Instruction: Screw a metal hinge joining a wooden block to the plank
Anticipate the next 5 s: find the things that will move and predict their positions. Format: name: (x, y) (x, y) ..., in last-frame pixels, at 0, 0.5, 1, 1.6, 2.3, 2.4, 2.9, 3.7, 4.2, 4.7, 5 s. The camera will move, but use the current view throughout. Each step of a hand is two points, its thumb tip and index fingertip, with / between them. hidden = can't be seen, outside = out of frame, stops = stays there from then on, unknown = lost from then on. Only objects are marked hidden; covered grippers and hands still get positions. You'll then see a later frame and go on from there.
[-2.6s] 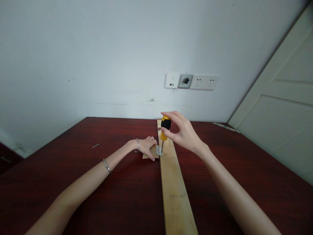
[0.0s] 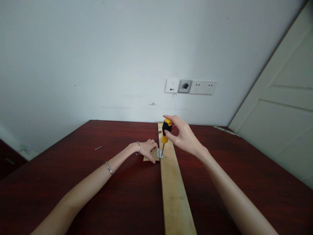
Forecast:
yellow and black screwdriver: (166, 134) (165, 135) (166, 134) (166, 133) (177, 125) stops
left hand: (154, 165)/(155, 151) (154, 165)/(156, 150) (154, 165)/(156, 150) (154, 165)/(156, 151) (161, 158)/(162, 153) (162, 159)/(162, 157) (161, 158)/(162, 159) (161, 157)/(161, 159) (162, 157)/(161, 158) stops
right hand: (165, 131)/(161, 117) (164, 132)/(161, 119) (163, 133)/(161, 120) (165, 131)/(162, 116) (178, 121)/(179, 106) stops

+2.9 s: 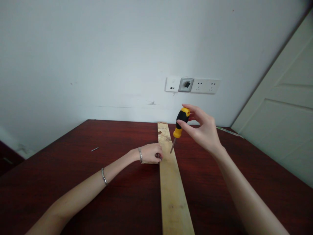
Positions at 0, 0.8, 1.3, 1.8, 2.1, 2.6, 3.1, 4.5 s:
right hand: (181, 122)/(182, 106) (180, 122)/(180, 107) (180, 123)/(181, 107) (179, 122)/(181, 107) (180, 122)/(181, 107) (180, 122)/(181, 107) (180, 123)/(181, 107) (175, 124)/(176, 110)

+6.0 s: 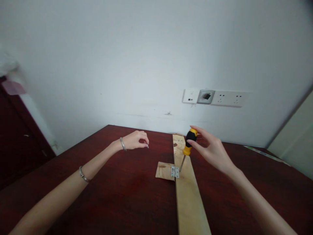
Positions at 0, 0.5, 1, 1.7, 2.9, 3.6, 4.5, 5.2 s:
yellow and black screwdriver: (189, 146) (189, 146) (189, 147) (190, 145) (200, 136) (196, 138) (193, 139) (195, 141)
wooden block with metal hinge: (166, 171) (166, 171) (166, 171) (166, 171) (169, 168) (174, 175) (175, 176) (176, 178)
silver screw: (148, 147) (100, 154) (103, 154) hidden (112, 148) stops
left hand: (147, 146)/(147, 146) (102, 151)/(102, 153) (108, 153)/(106, 154) (150, 161)/(153, 149) (168, 183)/(171, 163) (173, 193)/(174, 170) (174, 194)/(174, 172) (175, 197)/(175, 173)
right hand: (189, 140)/(190, 127) (190, 141)/(192, 128) (190, 142)/(191, 129) (188, 144)/(190, 128) (200, 137)/(209, 117) (194, 140)/(204, 117) (191, 143)/(199, 119) (191, 142)/(197, 121)

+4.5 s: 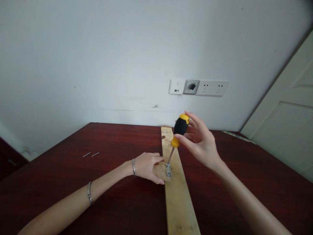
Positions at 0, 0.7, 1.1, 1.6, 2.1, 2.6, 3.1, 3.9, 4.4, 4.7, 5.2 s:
yellow and black screwdriver: (179, 134) (181, 134) (182, 134) (180, 135) (179, 137) (179, 136) (171, 132) (170, 132) (171, 128) (175, 126) (183, 124)
wooden block with metal hinge: (162, 171) (164, 173) (162, 171) (163, 172) (163, 171) (163, 172) (163, 167) (161, 164) (161, 163) (160, 162) (158, 159)
left hand: (163, 187)/(163, 165) (164, 189)/(163, 166) (163, 187)/(163, 165) (164, 187)/(163, 165) (164, 186)/(163, 165) (165, 186)/(163, 166) (164, 181)/(162, 162) (164, 178)/(161, 160) (164, 177)/(161, 159) (162, 176)/(161, 157) (160, 172)/(159, 154)
right hand: (177, 137)/(184, 113) (177, 136)/(182, 115) (181, 134)/(186, 111) (181, 135)/(183, 114) (178, 137)/(181, 118) (175, 137)/(184, 115) (171, 127)/(171, 114) (168, 130)/(169, 114) (171, 126)/(172, 108) (176, 124)/(180, 103) (183, 119)/(190, 100)

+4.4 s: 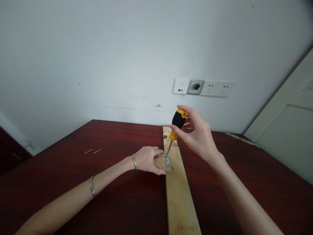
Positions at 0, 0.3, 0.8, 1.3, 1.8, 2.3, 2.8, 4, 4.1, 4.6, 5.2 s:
yellow and black screwdriver: hidden (180, 126) (188, 125) (184, 131) (176, 157) (176, 160) (175, 164) stops
wooden block with metal hinge: (162, 163) (161, 161) (160, 158) (160, 161) (159, 159) stops
left hand: (164, 176)/(162, 159) (163, 175)/(162, 157) (161, 172)/(160, 153) (161, 175)/(162, 154) (161, 173)/(161, 155) (160, 172)/(160, 154) stops
right hand: (174, 126)/(176, 108) (180, 124)/(184, 102) (186, 120)/(195, 100) (181, 123)/(185, 107) (170, 147)/(170, 142) (167, 151)/(171, 140) (167, 142)/(167, 143) (164, 154)/(163, 155) (165, 155)/(163, 155) stops

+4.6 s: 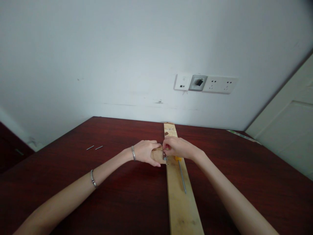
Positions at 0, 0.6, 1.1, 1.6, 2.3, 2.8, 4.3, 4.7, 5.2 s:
wooden block with metal hinge: (158, 155) (159, 154) (159, 153) (160, 154) (160, 154) (160, 153) (158, 150) (158, 151) (157, 147)
left hand: (160, 168)/(160, 150) (160, 167)/(160, 149) (160, 165)/(161, 145) (160, 166)/(161, 146) (160, 166)/(161, 147) (161, 165)/(162, 146) (159, 161)/(160, 142) (160, 162)/(160, 144) (159, 159)/(160, 141)
right hand: (166, 152)/(166, 152) (167, 152)/(167, 151) (167, 149)/(166, 149) (168, 149)/(167, 150) (168, 149)/(166, 150) (168, 148)/(166, 149) (170, 141)/(167, 142) (164, 146)/(161, 146) (169, 139)/(166, 141)

